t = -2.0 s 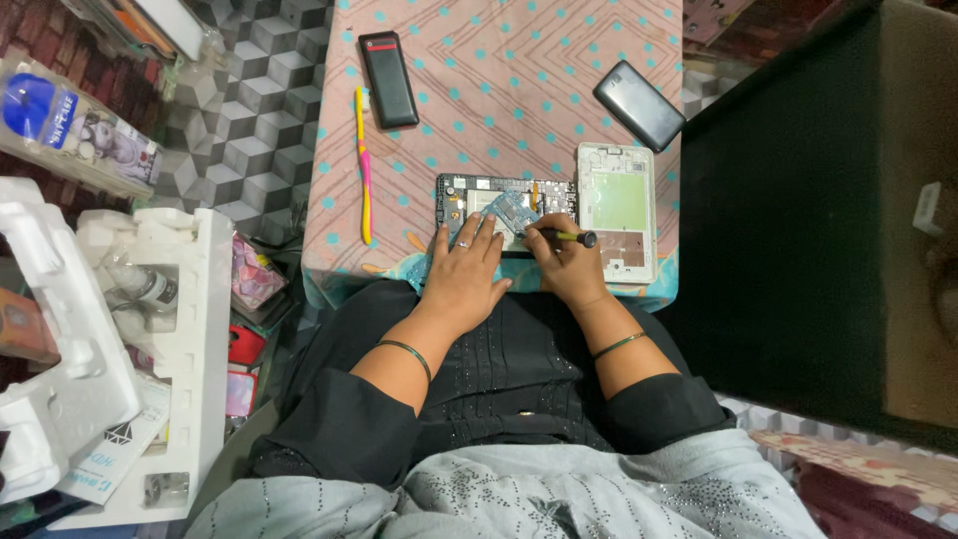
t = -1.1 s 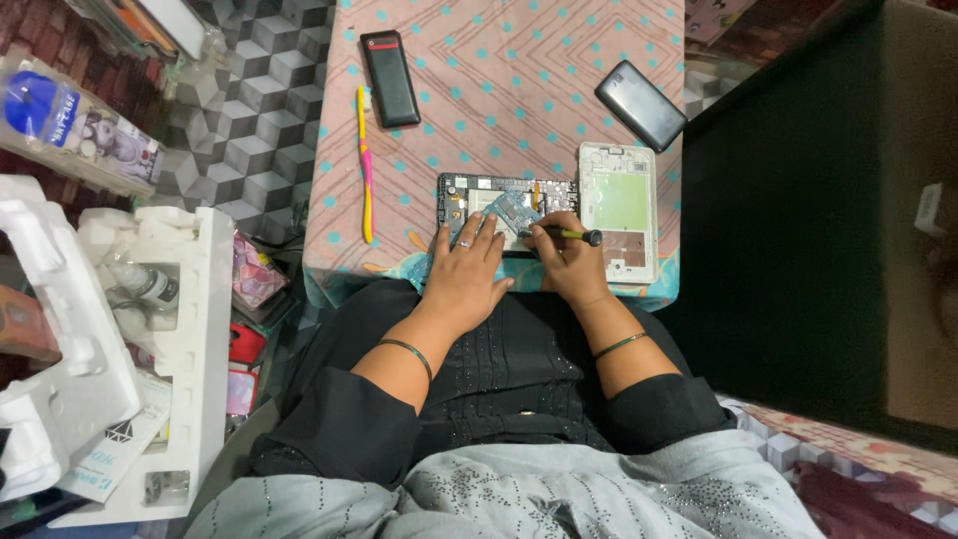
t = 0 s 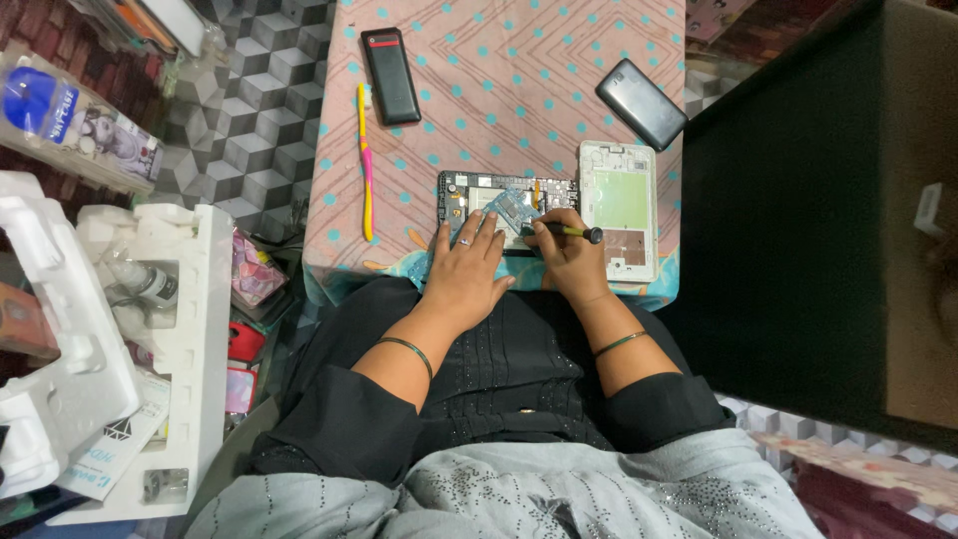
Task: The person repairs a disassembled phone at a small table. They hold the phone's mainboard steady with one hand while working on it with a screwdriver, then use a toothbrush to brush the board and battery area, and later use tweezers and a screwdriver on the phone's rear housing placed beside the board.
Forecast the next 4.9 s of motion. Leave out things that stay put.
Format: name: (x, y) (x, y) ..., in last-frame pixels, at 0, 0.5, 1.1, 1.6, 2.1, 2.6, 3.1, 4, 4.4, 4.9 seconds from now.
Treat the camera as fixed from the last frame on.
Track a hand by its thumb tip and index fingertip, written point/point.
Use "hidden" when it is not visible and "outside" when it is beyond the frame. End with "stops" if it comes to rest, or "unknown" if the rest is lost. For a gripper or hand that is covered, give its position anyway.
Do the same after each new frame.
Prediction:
yellow and black screwdriver: (567, 231) (607, 208) (627, 228) (624, 233) (621, 243) (589, 251) (584, 248) (579, 250) stops
blue circuit board: (509, 207) (512, 193) (545, 206) (555, 209) (541, 216) (523, 215) (517, 215) stops
left hand: (511, 282)/(500, 235) (513, 264)/(502, 217) (539, 272)/(526, 225) (512, 284)/(525, 240) (538, 298)/(522, 241) (541, 289)/(536, 238) (534, 284)/(527, 234) stops
right hand: (537, 228)/(541, 223) (574, 193)/(575, 191) (599, 217)/(598, 208) (600, 226)/(603, 217) (591, 236)/(593, 224) (562, 244)/(569, 233) (555, 243)/(559, 233) (549, 246)/(555, 240) stops

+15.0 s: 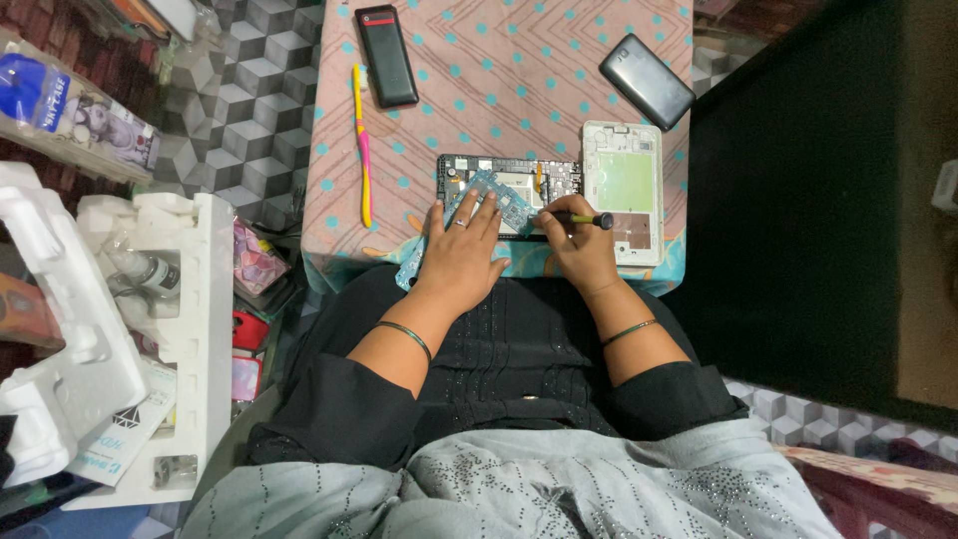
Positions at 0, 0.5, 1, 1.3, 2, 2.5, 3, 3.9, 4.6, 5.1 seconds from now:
yellow and black screwdriver: (578, 219) (578, 222) (579, 220) (575, 223) (567, 227) (567, 226) (562, 231) (556, 228) (558, 225) (552, 233)
right hand: (545, 216)/(547, 214) (545, 221)/(549, 218) (545, 221)/(549, 219) (543, 223)/(547, 220) (536, 229)/(541, 227) (535, 224)/(541, 220) (529, 227)/(532, 219) (524, 223)/(529, 212) (528, 219)/(534, 210) (521, 226)/(524, 215)

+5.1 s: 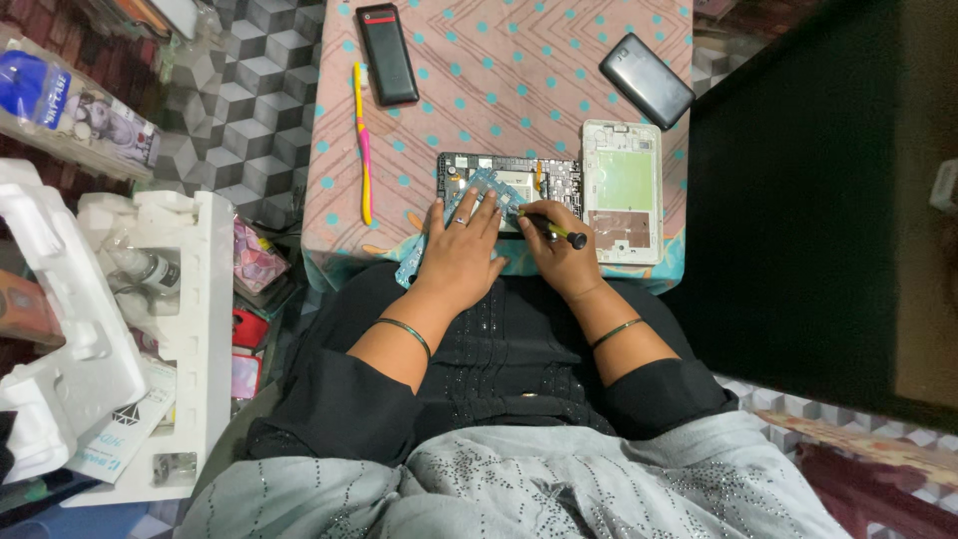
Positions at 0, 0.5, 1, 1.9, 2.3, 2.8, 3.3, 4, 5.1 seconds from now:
yellow and black screwdriver: (552, 228) (552, 226) (549, 228) (558, 225) (558, 224) (562, 225) (564, 222) (569, 216) (577, 213)
right hand: (521, 221)/(525, 210) (522, 221)/(526, 214) (519, 224)/(522, 214) (523, 222)/(528, 216) (528, 222)/(532, 218) (527, 223)/(532, 217) (533, 220)/(538, 217) (538, 216)/(541, 212) (543, 213)/(550, 214)

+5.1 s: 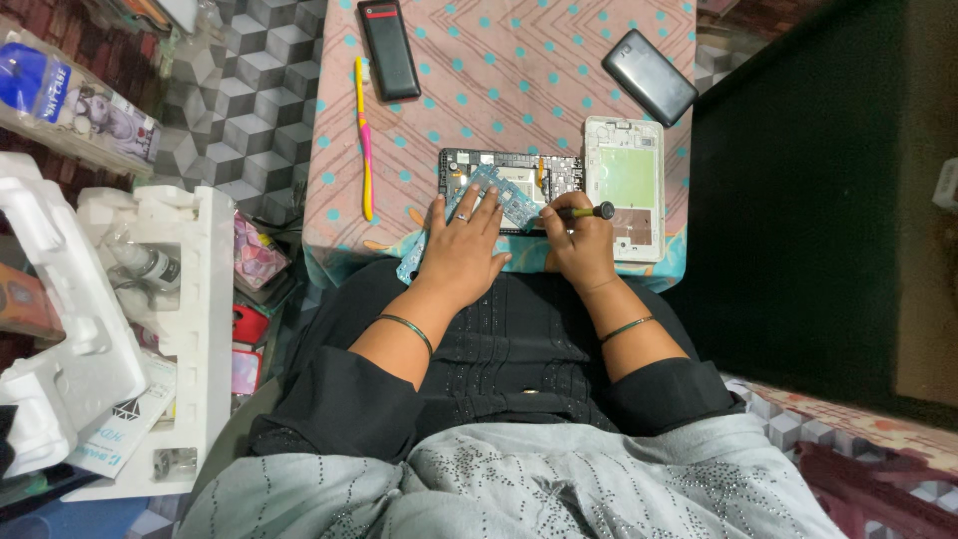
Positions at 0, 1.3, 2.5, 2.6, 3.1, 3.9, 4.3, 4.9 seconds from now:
yellow and black screwdriver: (579, 211) (558, 227) stops
right hand: (546, 211)/(552, 212) (527, 221)/(531, 209) stops

